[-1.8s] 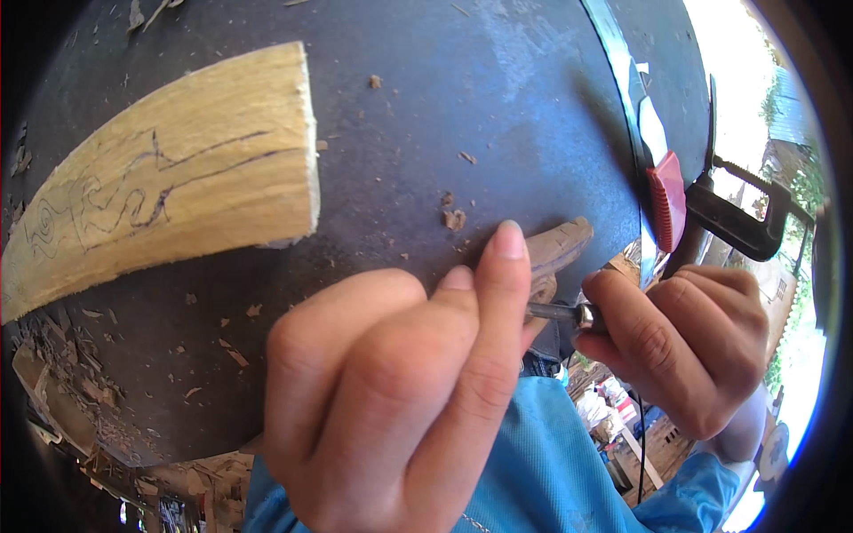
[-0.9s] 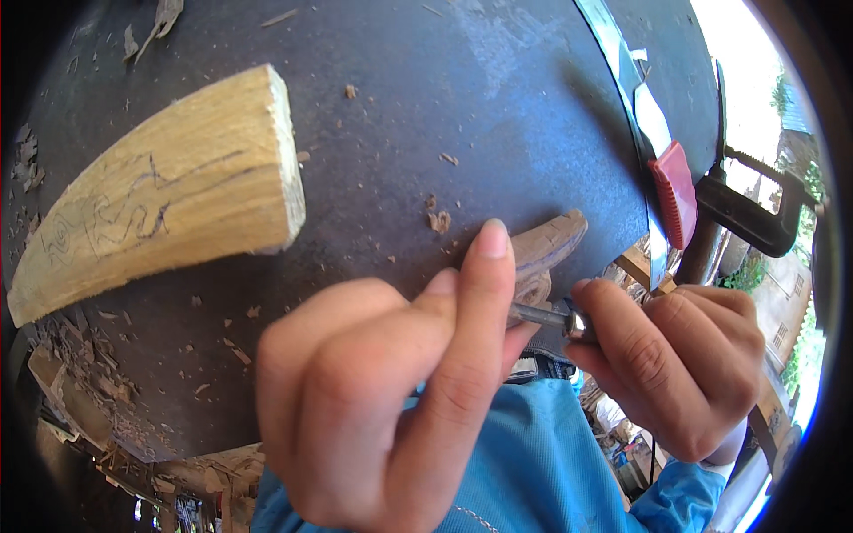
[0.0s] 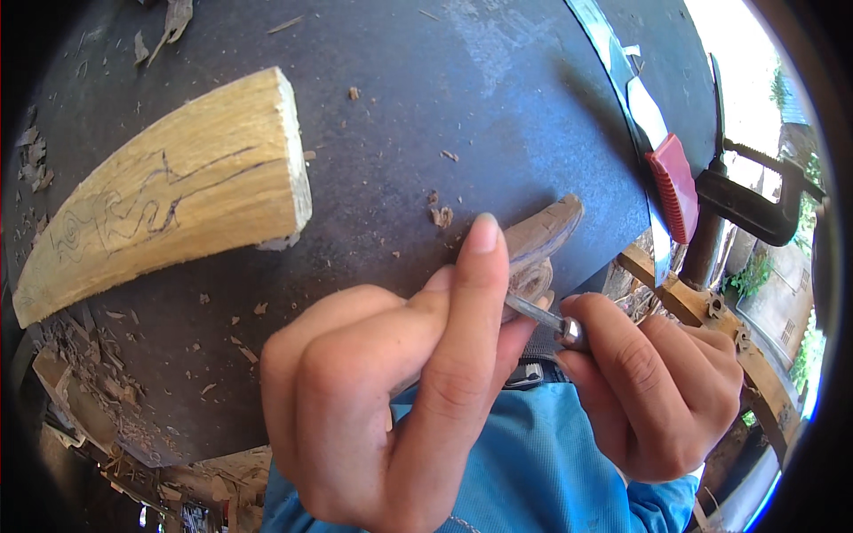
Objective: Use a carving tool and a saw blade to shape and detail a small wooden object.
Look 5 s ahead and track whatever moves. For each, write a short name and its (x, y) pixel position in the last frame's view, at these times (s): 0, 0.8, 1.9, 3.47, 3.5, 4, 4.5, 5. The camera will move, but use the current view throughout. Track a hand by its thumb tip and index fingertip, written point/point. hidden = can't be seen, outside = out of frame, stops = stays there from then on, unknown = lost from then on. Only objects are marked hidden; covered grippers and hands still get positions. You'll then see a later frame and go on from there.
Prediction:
small carved brown wooden piece: (528, 260) (501, 340) (564, 213) (581, 268) (583, 270) (570, 371) (571, 272) (576, 266)
wood-handled carving gouge: (568, 332) (587, 354) (611, 345) (701, 270) (703, 271) (709, 250) (631, 226) (635, 244)
left hand: (511, 312)/(498, 226) (583, 303)/(453, 203) (417, 389)/(367, 298) (518, 251)/(510, 160) (532, 250)/(533, 165) (550, 259)/(516, 154) (530, 260)/(532, 167) (538, 275)/(518, 160)
right hand: (564, 347)/(595, 296) (472, 419)/(546, 368) (570, 358)/(608, 355) (672, 310)/(670, 223) (676, 306)/(674, 224) (654, 245)/(636, 193) (642, 264)/(626, 204) (647, 251)/(625, 204)

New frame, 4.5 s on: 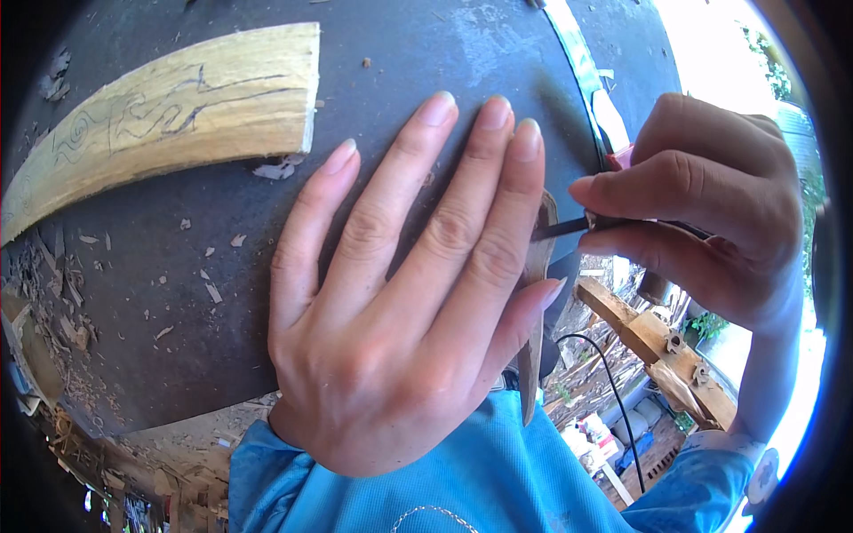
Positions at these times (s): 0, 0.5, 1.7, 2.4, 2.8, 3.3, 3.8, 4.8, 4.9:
small carved brown wooden piece: (538, 260) (544, 254) (570, 260) (532, 375) (524, 365) (529, 360) (534, 353) (547, 272) (548, 267)
wood-handled carving gouge: (597, 221) (600, 237) (615, 252) (601, 261) (651, 290) (650, 354) (578, 291) (585, 278) (584, 272)
left hand: (499, 252)/(512, 157) (507, 265)/(501, 150) (493, 265)/(475, 172) (584, 272)/(529, 170) (585, 276)/(536, 172) (584, 293)/(547, 204) (580, 280)/(523, 177) (512, 259)/(478, 154) (512, 270)/(490, 163)
right hand: (606, 259)/(594, 198) (611, 250)/(592, 194) (632, 282)/(601, 202) (657, 329)/(620, 227) (652, 347)/(629, 255) (643, 396)/(617, 274) (647, 368)/(613, 268) (634, 309)/(606, 233) (633, 310)/(609, 231)

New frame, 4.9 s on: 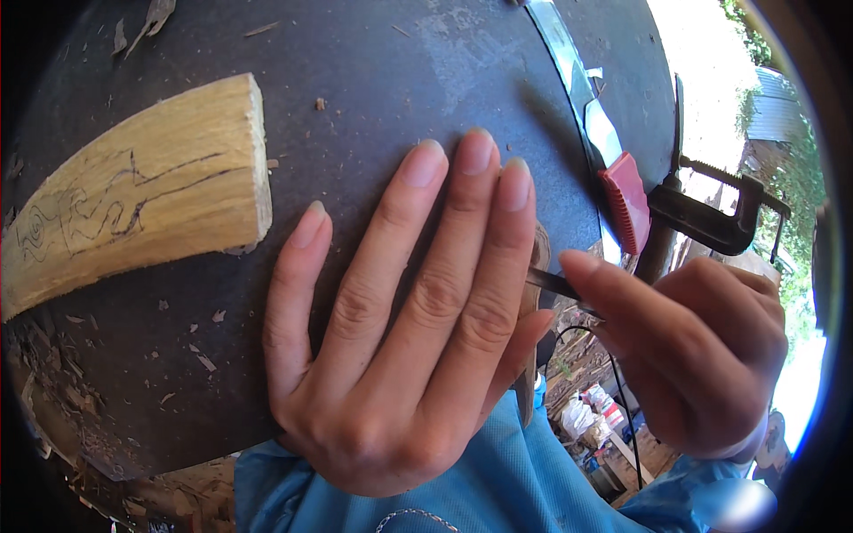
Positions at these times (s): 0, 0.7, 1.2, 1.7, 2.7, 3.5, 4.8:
small carved brown wooden piece: (534, 286) (526, 378) (545, 377) (523, 392) (522, 362) (529, 369) (518, 370)
wood-handled carving gouge: (570, 289) (580, 269) (601, 272) (629, 318) (607, 323) (616, 321) (614, 301)
left hand: (500, 287)/(471, 189) (534, 281)/(498, 186) (600, 288)/(539, 169) (556, 286)/(527, 198) (547, 290)/(535, 208) (549, 291)/(535, 209) (556, 292)/(505, 187)
right hand: (619, 318)/(594, 253) (643, 324)/(610, 250) (659, 334)/(625, 254) (637, 350)/(612, 285) (633, 339)/(612, 295) (635, 342)/(609, 296) (618, 334)/(586, 260)

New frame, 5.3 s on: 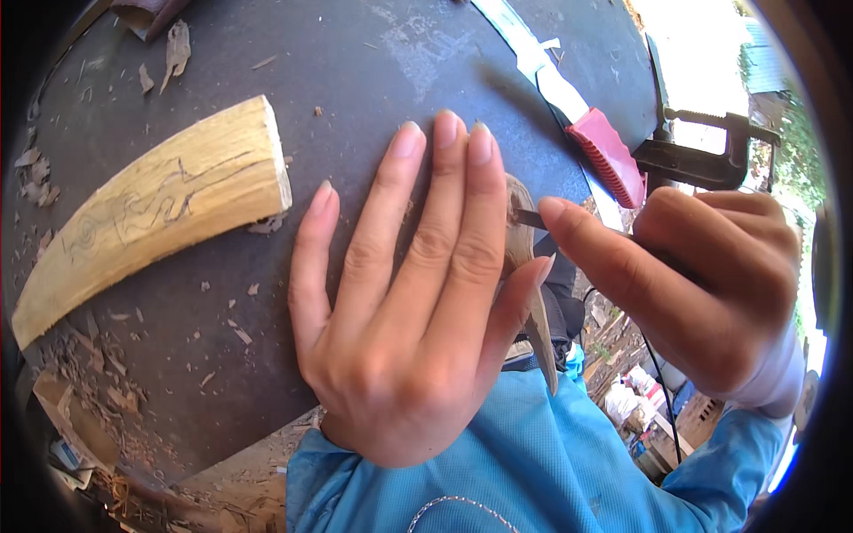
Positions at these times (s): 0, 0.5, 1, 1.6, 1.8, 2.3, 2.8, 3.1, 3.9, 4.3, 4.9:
wood-handled carving gouge: (538, 221) (547, 216) (553, 168) (579, 208) (583, 230) (581, 223) (580, 208) (569, 226) (628, 243) (623, 210) (599, 223)
left hand: (541, 251)/(470, 149) (530, 247)/(479, 133) (530, 237)/(450, 137) (549, 242)/(500, 125) (551, 237)/(496, 116) unknown
right hand: (612, 290)/(566, 212) (595, 264)/(572, 203) (629, 224)/(587, 176) (625, 230)/(595, 182) (619, 258)/(598, 196) (628, 236)/(602, 190) (629, 227)/(595, 178) (629, 254)/(597, 193) (626, 246)/(599, 212) (604, 237)/(584, 208) (628, 251)/(606, 188)

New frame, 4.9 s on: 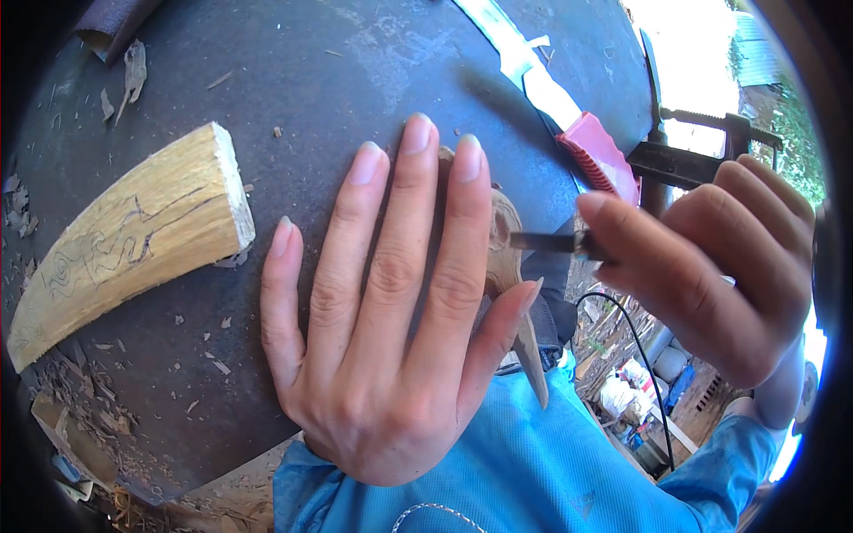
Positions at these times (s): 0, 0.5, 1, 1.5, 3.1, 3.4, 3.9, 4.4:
small carved brown wooden piece: (503, 256) (499, 262) (527, 269) (520, 275) (501, 270) (497, 263) (532, 246) (519, 281)
wood-handled carving gouge: (584, 244) (562, 245) (588, 260) (562, 290) (546, 257) (537, 251) (556, 229) (621, 332)
left hand: (481, 274)/(411, 181) (511, 259)/(399, 186) (497, 270)/(421, 167) (554, 278)/(466, 170) (532, 285)/(437, 177) (534, 283)/(440, 167) (579, 265)/(461, 140) (526, 277)/(484, 180)
right hand: (616, 270)/(592, 209) (589, 265)/(598, 225) (593, 285)/(580, 219) (586, 328)/(595, 254) (625, 314)/(573, 230) (628, 299)/(563, 226) (660, 285)/(600, 203) (624, 375)/(562, 255)

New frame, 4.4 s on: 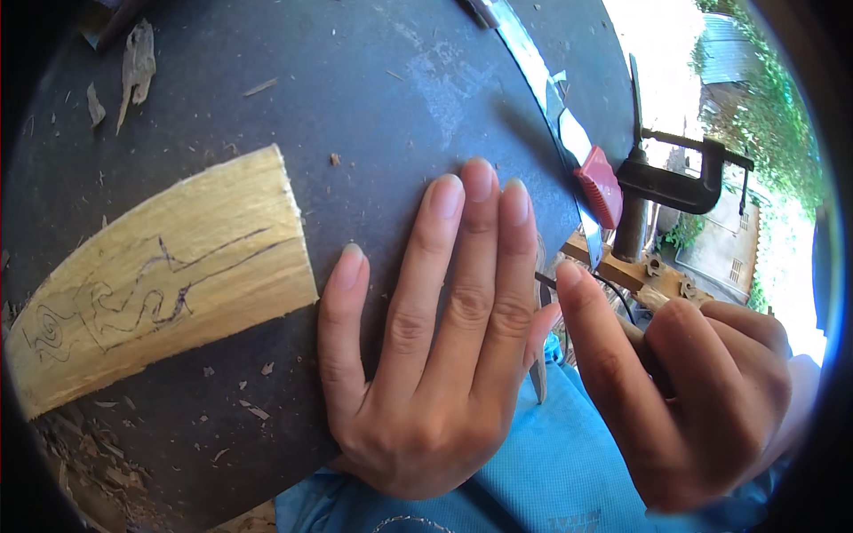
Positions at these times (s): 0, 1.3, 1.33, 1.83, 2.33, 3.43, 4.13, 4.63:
small carved brown wooden piece: (540, 296) (492, 282) (494, 282) (548, 305) (572, 323) (575, 314) (545, 307) (544, 325)
wood-handled carving gouge: (626, 333) (538, 258) (541, 253) (617, 282) (616, 322) (602, 326) (590, 326) (593, 327)
left hand: (546, 292)/(506, 205) (507, 292)/(453, 174) (505, 291)/(445, 172) (584, 314)/(551, 228) (607, 349)/(566, 222) (608, 356)/(549, 236) (566, 336)/(551, 279) (564, 357)/(548, 305)
right hand: (625, 366)/(586, 276) (576, 273)/(573, 240) (576, 271)/(573, 239) (619, 319)/(620, 258) (624, 346)/(626, 295) (603, 344)/(615, 312) (595, 336)/(594, 313) (606, 351)/(585, 318)

